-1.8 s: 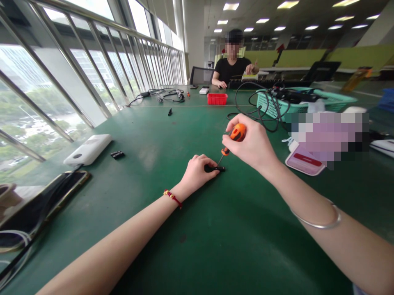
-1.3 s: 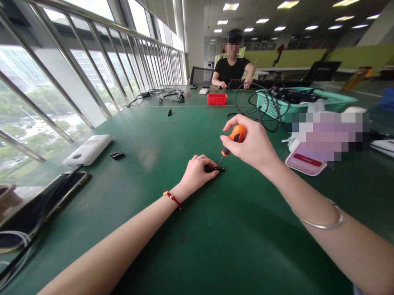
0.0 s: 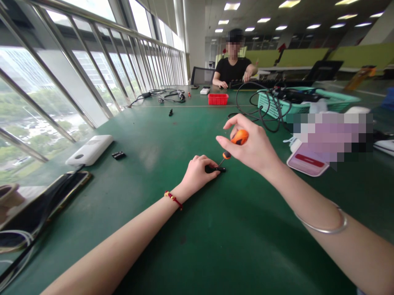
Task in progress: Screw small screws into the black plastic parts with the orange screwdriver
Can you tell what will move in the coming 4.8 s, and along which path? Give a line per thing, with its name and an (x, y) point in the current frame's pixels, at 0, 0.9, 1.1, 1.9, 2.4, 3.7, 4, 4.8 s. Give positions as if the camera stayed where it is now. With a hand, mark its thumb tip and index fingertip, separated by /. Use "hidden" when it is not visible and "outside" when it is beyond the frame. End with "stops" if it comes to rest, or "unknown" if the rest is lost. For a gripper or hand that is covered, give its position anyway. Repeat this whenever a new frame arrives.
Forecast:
orange screwdriver: (234, 144) (231, 141) (235, 143) (232, 140) (229, 138) (242, 140) (240, 141) (237, 141)
right hand: (219, 140)/(226, 133) (218, 142)/(225, 130) (218, 139)/(227, 135) (218, 143)/(223, 129) (218, 143)/(222, 132) (236, 136)/(241, 142) (232, 138)/(238, 144) (224, 136)/(235, 140)

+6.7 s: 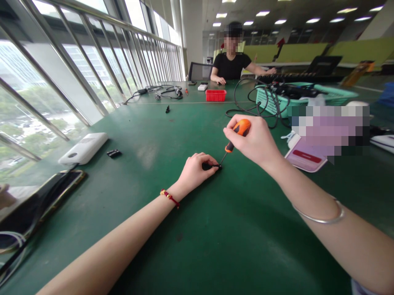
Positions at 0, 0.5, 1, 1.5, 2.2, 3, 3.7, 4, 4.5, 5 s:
orange screwdriver: (236, 138) (237, 164) (236, 166) (238, 168) (237, 170) (240, 168) (239, 168) (238, 167) (239, 169) (243, 169)
black plastic housing: (214, 166) (213, 166) (222, 163) (221, 162) (220, 165) (219, 163) (220, 164) (221, 163) (221, 160) (225, 160)
left hand: (216, 169)/(217, 168) (216, 167)/(216, 167) (202, 162)/(203, 162) (218, 165)/(217, 164) (222, 168)/(217, 167) (217, 166)/(217, 165) (219, 167)/(218, 166) (220, 167)/(220, 166) (219, 166)/(219, 159) (221, 166)/(221, 159)
right hand: (226, 131)/(231, 136) (222, 168)/(222, 162) (226, 167)/(226, 166) (227, 165)/(226, 165) (227, 168)/(228, 171) (228, 167)/(228, 172) (227, 166)/(227, 170) (226, 166)/(228, 169) (224, 168)/(225, 159) (230, 166)/(226, 164)

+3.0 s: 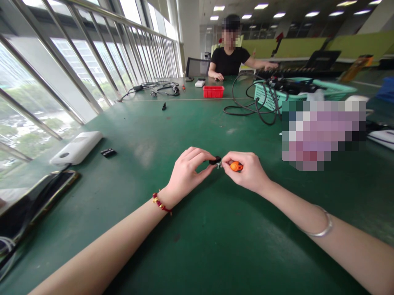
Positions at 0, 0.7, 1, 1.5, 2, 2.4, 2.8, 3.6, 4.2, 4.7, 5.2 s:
orange screwdriver: (238, 166) (237, 166) (236, 165) (237, 168) (241, 168) (241, 168) (243, 170) (269, 203) (267, 202) (242, 169) (238, 168)
black plastic housing: (216, 161) (218, 163) (218, 162) (218, 159) (222, 159) (223, 160) (223, 159) (237, 189) (235, 187) (216, 165) (213, 165)
left hand: (214, 165)/(215, 163) (217, 166)/(215, 164) (217, 166)/(217, 165) (216, 165)/(216, 158) (218, 165)/(218, 158) (218, 166)/(219, 160) (214, 166)/(221, 158) (217, 206)/(243, 205) (220, 202)/(235, 198) (212, 169)/(212, 167) (205, 163)/(203, 155)
right hand: (225, 165)/(225, 170) (225, 165)/(224, 168) (224, 164)/(225, 168) (222, 166)/(222, 157) (227, 165)/(223, 162) (229, 166)/(223, 162) (230, 163)/(223, 158) (240, 188)/(230, 188) (237, 185)/(230, 183) (224, 167)/(224, 160) (231, 171)/(224, 164)

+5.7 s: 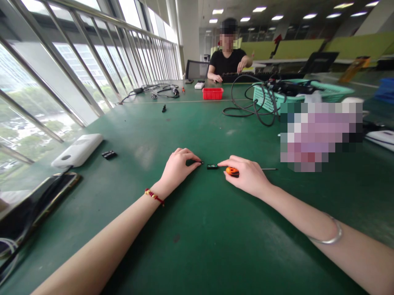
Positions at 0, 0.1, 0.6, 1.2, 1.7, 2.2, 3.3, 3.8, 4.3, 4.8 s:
black plastic housing: (212, 166) (212, 166) (211, 167) (206, 169) (139, 166) (138, 166) (138, 166) (135, 166) stops
thin black plastic plate: (199, 162) (197, 162) hidden hidden hidden hidden hidden (130, 160) hidden hidden
left hand: (199, 163)/(200, 163) (198, 163)/(198, 164) (212, 173)/(212, 173) (211, 170)/(212, 172) (143, 166)/(140, 168) (142, 167)/(138, 167) (140, 167)/(138, 169) (130, 160)/(130, 164) (128, 162)/(128, 165) (132, 163)/(129, 166)

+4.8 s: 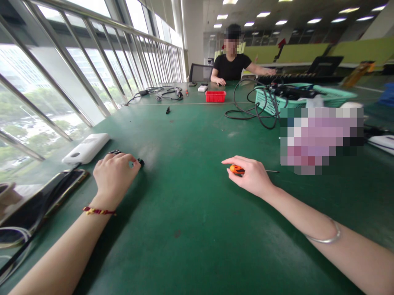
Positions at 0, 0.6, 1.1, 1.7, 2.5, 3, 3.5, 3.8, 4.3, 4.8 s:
orange screwdriver: (239, 170) (239, 170) (239, 170) (239, 170) (240, 171) (240, 171) (239, 171) (244, 170) (249, 149) (267, 156)
black plastic housing: (140, 163) (140, 163) (141, 162) (140, 162) (140, 161) (141, 161) (140, 162) (196, 172) (211, 169) (210, 169)
left hand: (137, 161)/(134, 164) (136, 160)/(134, 162) (141, 161)/(137, 165) (137, 162)/(137, 163) (138, 161)/(135, 162) (138, 161)/(135, 162) (138, 164)/(136, 164) (193, 173)/(196, 176) (214, 172)/(215, 165) (210, 171)/(212, 171)
right hand: (229, 170)/(223, 166) (230, 171)/(223, 166) (229, 171)/(223, 166) (229, 171)/(223, 167) (229, 171)/(223, 166) (229, 171)/(223, 167) (230, 171)/(223, 166) (234, 166)/(225, 160) (234, 147)/(231, 147) (265, 143)/(258, 152)

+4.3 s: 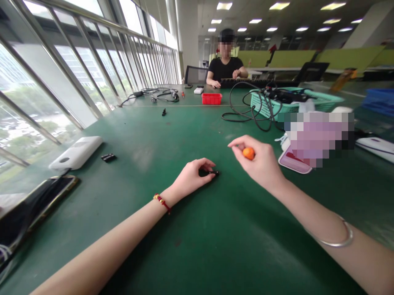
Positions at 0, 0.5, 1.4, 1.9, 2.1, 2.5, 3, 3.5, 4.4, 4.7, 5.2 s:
orange screwdriver: (249, 153) (268, 160) (255, 165) (249, 157) (248, 165) (248, 159) (246, 157) (244, 162) (244, 167) (244, 163) (236, 165)
black plastic housing: (210, 173) (209, 173) (211, 172) (207, 169) (205, 168) stops
left hand: (213, 176)/(215, 169) (209, 175)/(211, 174) (210, 175)/(212, 175) (208, 171)/(210, 170) (207, 170)/(208, 169) (207, 170)/(208, 169) (205, 169)/(206, 168) (205, 169)/(206, 167) (203, 169)/(208, 166) stops
right hand: (234, 151)/(231, 151) (265, 147)/(258, 156) (249, 156)/(251, 167) (244, 159)/(253, 149) (242, 156)/(246, 150) (240, 160)/(249, 144) (238, 160)/(251, 144) (236, 162)/(247, 145) (237, 160)/(239, 164) (235, 163)/(245, 147) (236, 163)/(245, 147)

